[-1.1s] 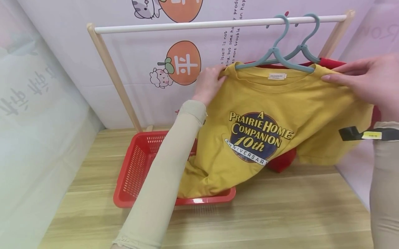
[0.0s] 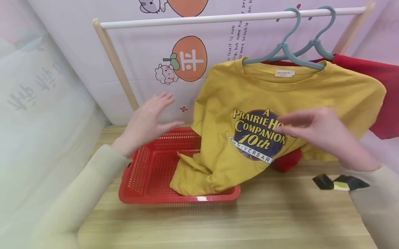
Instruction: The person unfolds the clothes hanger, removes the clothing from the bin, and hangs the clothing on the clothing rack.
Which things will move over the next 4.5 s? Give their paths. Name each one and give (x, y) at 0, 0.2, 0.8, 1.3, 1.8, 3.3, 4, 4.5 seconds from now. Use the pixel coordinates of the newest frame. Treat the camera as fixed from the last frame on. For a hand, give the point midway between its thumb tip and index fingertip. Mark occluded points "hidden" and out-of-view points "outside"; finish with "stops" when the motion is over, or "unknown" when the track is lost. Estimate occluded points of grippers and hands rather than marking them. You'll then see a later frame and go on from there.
yellow printed T-shirt: (269, 123) (269, 123) (270, 124) (280, 114) (270, 122) (266, 109) (266, 108) hidden
left hand: (183, 111) (163, 134) (146, 173) unknown
right hand: (283, 126) (275, 152) (270, 159) (304, 127) (310, 146) (254, 86) (241, 144) unknown

